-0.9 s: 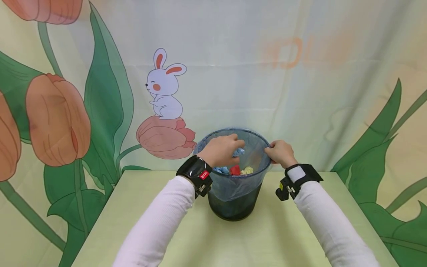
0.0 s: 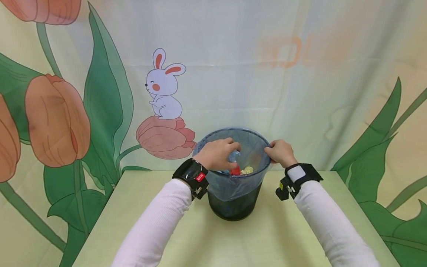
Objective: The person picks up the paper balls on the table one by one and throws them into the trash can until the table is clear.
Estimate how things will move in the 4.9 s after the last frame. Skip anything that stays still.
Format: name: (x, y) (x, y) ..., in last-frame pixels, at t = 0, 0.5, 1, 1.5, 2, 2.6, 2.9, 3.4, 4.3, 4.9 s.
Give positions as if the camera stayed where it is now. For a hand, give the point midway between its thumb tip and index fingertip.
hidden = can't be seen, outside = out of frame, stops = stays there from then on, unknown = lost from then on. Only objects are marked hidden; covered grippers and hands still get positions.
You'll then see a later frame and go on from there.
crumpled blue paper ball: (159, 232) (159, 232) (159, 232) (159, 232) (159, 232) (163, 230) (165, 230) (165, 231) (168, 223) (170, 202)
left hand: (231, 156) (225, 156) (201, 158) (181, 178) (169, 204) (168, 219) (168, 221) (167, 223) (168, 216) (171, 196)

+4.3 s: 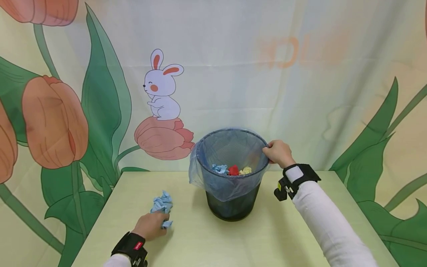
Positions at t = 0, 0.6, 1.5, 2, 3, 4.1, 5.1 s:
crumpled blue paper ball: (165, 224) (168, 203) (172, 172) (179, 158) (209, 147) (236, 153) (246, 170)
left hand: (167, 217) (170, 197) (173, 171) (180, 158) (206, 147) (229, 154) (229, 151)

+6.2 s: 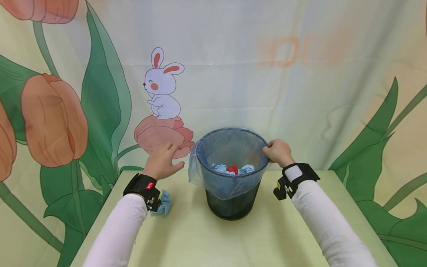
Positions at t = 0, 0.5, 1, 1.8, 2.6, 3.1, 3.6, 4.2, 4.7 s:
crumpled blue paper ball: (163, 204) (163, 204) (163, 204) (170, 208) (170, 216) (170, 215) (172, 204) (170, 184) (169, 168)
left hand: (182, 153) (176, 169) (173, 183) (174, 199) (171, 208) (171, 206) (173, 197) (172, 179) (171, 166)

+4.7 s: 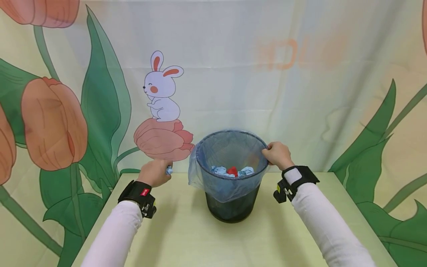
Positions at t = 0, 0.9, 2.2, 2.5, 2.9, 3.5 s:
crumpled blue paper ball: (169, 171) (182, 151) (218, 150) (225, 154) (231, 159) (232, 158)
left hand: (171, 169) (184, 151) (215, 149) (220, 154) (227, 159) (229, 158)

